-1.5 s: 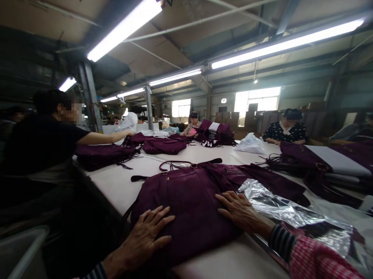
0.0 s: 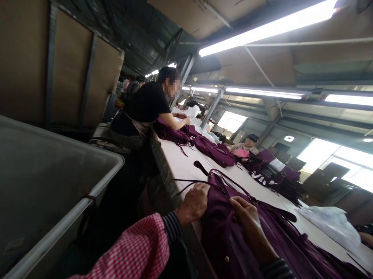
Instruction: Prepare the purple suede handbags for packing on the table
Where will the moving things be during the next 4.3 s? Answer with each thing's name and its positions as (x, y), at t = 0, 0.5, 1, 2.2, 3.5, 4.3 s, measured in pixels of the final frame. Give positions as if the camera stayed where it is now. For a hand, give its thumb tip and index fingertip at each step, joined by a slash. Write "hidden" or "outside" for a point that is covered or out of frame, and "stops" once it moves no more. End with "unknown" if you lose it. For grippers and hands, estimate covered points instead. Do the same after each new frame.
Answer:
purple suede handbag: (256, 242) (259, 229) (263, 228) (263, 233) (266, 250) (267, 249)
left hand: (206, 195)/(212, 190) (220, 192)/(213, 184) (214, 191)/(215, 190) (218, 189)/(219, 186) (212, 219)/(216, 237) (215, 230)/(214, 238)
right hand: (230, 199)/(232, 204) (227, 190)/(229, 193) (239, 189)/(239, 192) (227, 194)/(226, 193) (239, 215)/(241, 224) (241, 214)/(245, 223)

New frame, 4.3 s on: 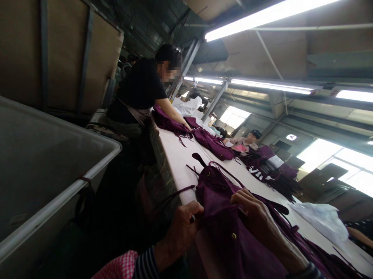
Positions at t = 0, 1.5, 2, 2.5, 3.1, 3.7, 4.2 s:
purple suede handbag: (256, 236) hidden hidden (268, 251) (260, 249) (263, 251) (269, 246)

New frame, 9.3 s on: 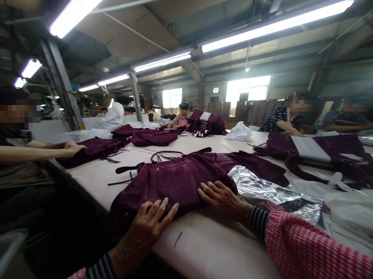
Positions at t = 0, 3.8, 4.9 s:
purple suede handbag: (172, 188) (207, 168) (207, 168)

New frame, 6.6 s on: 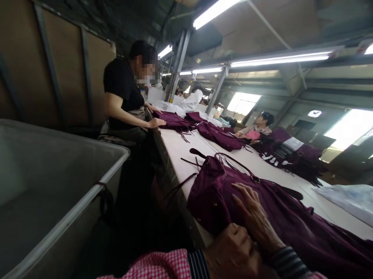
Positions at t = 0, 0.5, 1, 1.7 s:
purple suede handbag: (259, 215) (264, 219) (258, 211) (248, 200)
left hand: (258, 257)/(252, 252) (207, 209)/(200, 203) (196, 208)/(198, 204) (189, 175)/(196, 176)
right hand: (237, 203)/(230, 194) (233, 205)/(230, 190) (219, 209)/(213, 192) (216, 188)/(218, 173)

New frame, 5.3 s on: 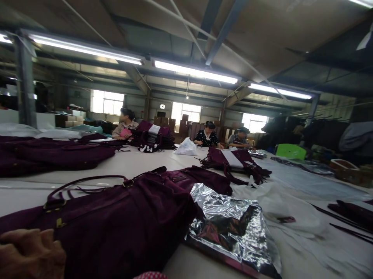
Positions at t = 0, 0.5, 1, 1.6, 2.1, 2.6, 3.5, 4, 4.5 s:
purple suede handbag: hidden (108, 240) (117, 243) (106, 238) (114, 233) (115, 237) (76, 266) outside (79, 265)

